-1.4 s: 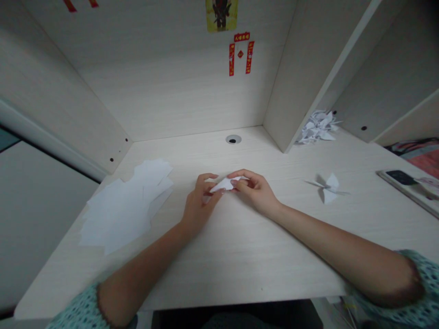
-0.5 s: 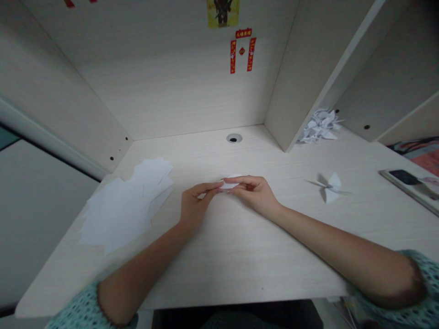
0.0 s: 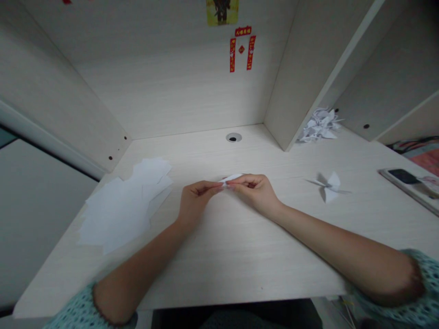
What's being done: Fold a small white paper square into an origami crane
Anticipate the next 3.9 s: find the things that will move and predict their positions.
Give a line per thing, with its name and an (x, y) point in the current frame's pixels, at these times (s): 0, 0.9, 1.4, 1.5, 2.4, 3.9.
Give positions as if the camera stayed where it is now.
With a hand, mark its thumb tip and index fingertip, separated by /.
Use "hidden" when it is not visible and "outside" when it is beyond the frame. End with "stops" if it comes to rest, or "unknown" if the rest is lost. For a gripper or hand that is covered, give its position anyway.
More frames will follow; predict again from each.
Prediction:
left hand: (222, 188)/(222, 185) (220, 186)/(215, 175) (219, 186)/(217, 180) (219, 186)/(217, 180) (220, 185)/(219, 180) (222, 184)/(221, 180)
right hand: (228, 188)/(228, 184) (233, 181)/(232, 178) (230, 185)/(229, 182) (230, 185)/(229, 182) (230, 184)/(229, 181) (230, 182)/(238, 180)

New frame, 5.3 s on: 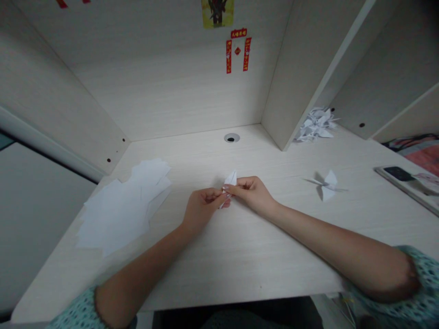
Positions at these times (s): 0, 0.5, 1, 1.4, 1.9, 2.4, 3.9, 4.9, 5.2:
white folded paper crane: (230, 184) (232, 182) (236, 178) (240, 172) (225, 194) (218, 183) (218, 185) (224, 182) (224, 183)
left hand: (230, 195)/(229, 199) (232, 196)/(232, 199) (230, 195)/(233, 196) (223, 191)/(227, 192) (224, 190)/(224, 190) (218, 183)/(213, 187) (224, 190)/(221, 177) (225, 193)/(214, 181) (224, 193)/(218, 187)
right hand: (225, 188)/(226, 198) (227, 182)/(232, 192) (231, 177)/(235, 189) (234, 171)/(236, 183) (221, 200)/(230, 205) (224, 194)/(225, 185) (228, 190)/(226, 190) stops

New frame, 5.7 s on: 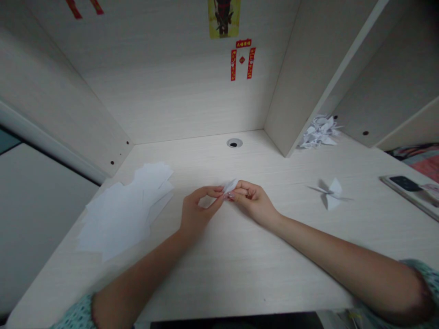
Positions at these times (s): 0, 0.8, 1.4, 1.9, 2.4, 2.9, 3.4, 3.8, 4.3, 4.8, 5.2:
white folded paper crane: (228, 188) (223, 193) (223, 194) (222, 194) (221, 196) (218, 193) (219, 197) (224, 196) (228, 196) (226, 196) (224, 195)
left hand: (224, 197)/(222, 198) (225, 193)/(224, 196) (225, 194)/(225, 198) (225, 192)/(220, 205) (222, 189)/(218, 203) (215, 184)/(217, 195) (218, 187)/(218, 199) (224, 192)/(225, 204) (225, 194)/(230, 199) stops
right hand: (229, 195)/(229, 195) (229, 194)/(222, 185) (225, 200)/(224, 202) (223, 201)/(225, 205) (222, 203)/(224, 213) (227, 195)/(225, 207) (227, 207)/(223, 195) (226, 201)/(226, 202) (228, 195)/(230, 198) (226, 200)/(228, 193) (226, 199)/(225, 193)

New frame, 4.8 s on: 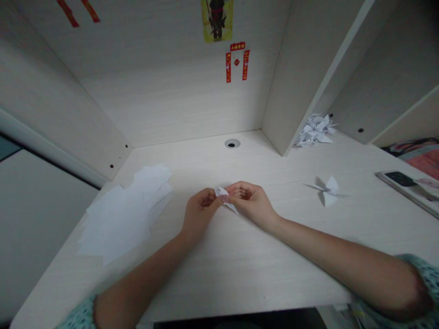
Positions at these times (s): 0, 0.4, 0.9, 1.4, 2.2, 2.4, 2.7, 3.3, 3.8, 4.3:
white folded paper crane: (224, 196) (222, 196) (220, 195) (220, 195) (217, 187) (218, 192) (223, 193) (223, 190) stops
left hand: (227, 198)/(222, 204) (226, 195)/(222, 205) (222, 193)/(221, 203) (221, 192)/(220, 203) (217, 188)/(219, 190) (214, 186)/(218, 186) (219, 190)/(221, 188) (223, 193)/(224, 191) (223, 194)/(223, 193) (225, 194)/(225, 194)
right hand: (224, 200)/(226, 193) (224, 200)/(223, 194) (222, 199)/(224, 206) (221, 203)/(221, 206) (227, 205)/(215, 190) (227, 208)/(213, 197) (228, 201)/(220, 197) (228, 197)/(224, 196) (228, 193)/(226, 191) (228, 194)/(225, 185)

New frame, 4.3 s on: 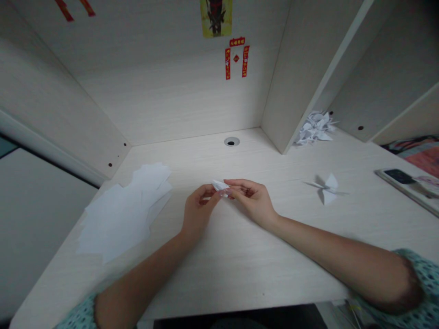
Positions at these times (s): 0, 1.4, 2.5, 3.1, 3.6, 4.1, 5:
left hand: (224, 192)/(224, 193) (220, 190)/(215, 198) (221, 190)/(217, 194) (221, 191)/(218, 193) (222, 191)/(219, 193) (222, 191)/(220, 194) (223, 194)/(221, 189)

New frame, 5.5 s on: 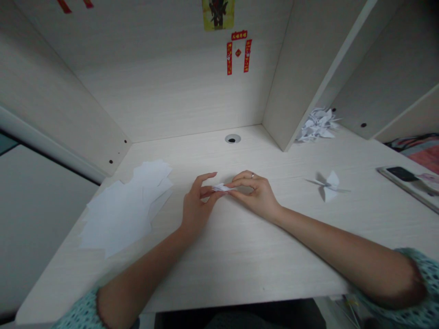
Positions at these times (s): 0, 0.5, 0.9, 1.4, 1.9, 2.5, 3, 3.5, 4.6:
left hand: (225, 192)/(216, 175) (220, 187)/(219, 184) (218, 186)/(218, 184) (226, 193)/(220, 177) (226, 193)/(223, 187) (222, 188)/(224, 188) (219, 184)/(220, 187) (222, 186)/(226, 183) (228, 196)/(227, 202)
right hand: (228, 191)/(225, 187) (227, 191)/(225, 187) (228, 190)/(226, 186) (228, 186)/(228, 185) (227, 189)/(227, 188) (224, 193)/(224, 191) (225, 193)/(225, 189) (226, 190)/(227, 189) (230, 182)/(229, 183)

